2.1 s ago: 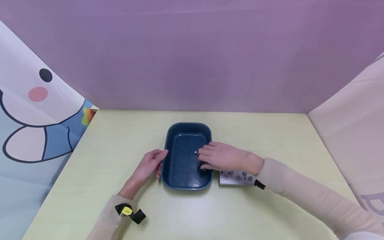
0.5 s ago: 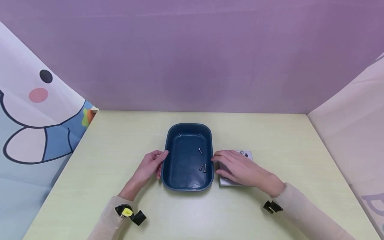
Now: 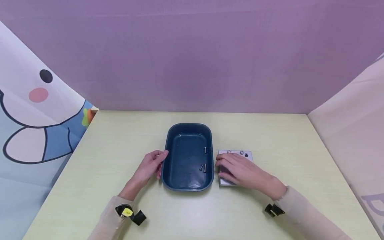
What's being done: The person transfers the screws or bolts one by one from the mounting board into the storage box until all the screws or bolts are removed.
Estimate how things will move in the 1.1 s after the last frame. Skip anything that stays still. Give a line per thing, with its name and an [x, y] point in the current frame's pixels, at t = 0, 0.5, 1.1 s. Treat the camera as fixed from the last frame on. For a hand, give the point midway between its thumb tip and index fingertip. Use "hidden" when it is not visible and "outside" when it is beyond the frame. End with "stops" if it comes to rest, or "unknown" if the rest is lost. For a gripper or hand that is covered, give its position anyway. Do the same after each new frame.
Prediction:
right hand: [216, 170] [218, 174] [222, 179]

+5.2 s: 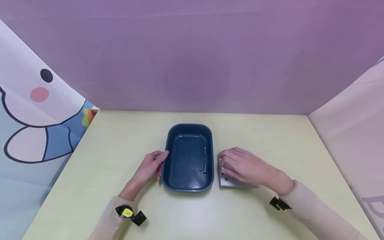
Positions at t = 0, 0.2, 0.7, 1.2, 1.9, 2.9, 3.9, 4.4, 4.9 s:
small silver screw: hidden [223, 166] [219, 161] [216, 158] [211, 156] [206, 160] hidden hidden hidden

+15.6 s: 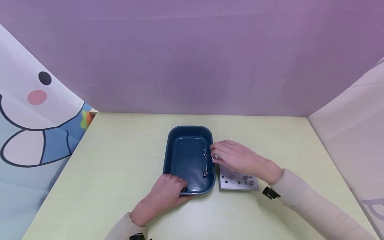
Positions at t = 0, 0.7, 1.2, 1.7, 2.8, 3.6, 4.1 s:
silver socket-head bolt: [214, 159] [207, 158] [204, 159] [199, 164] hidden hidden hidden
right hand: [211, 158] [205, 159] [202, 160] [196, 162] [192, 170] [192, 171] unknown

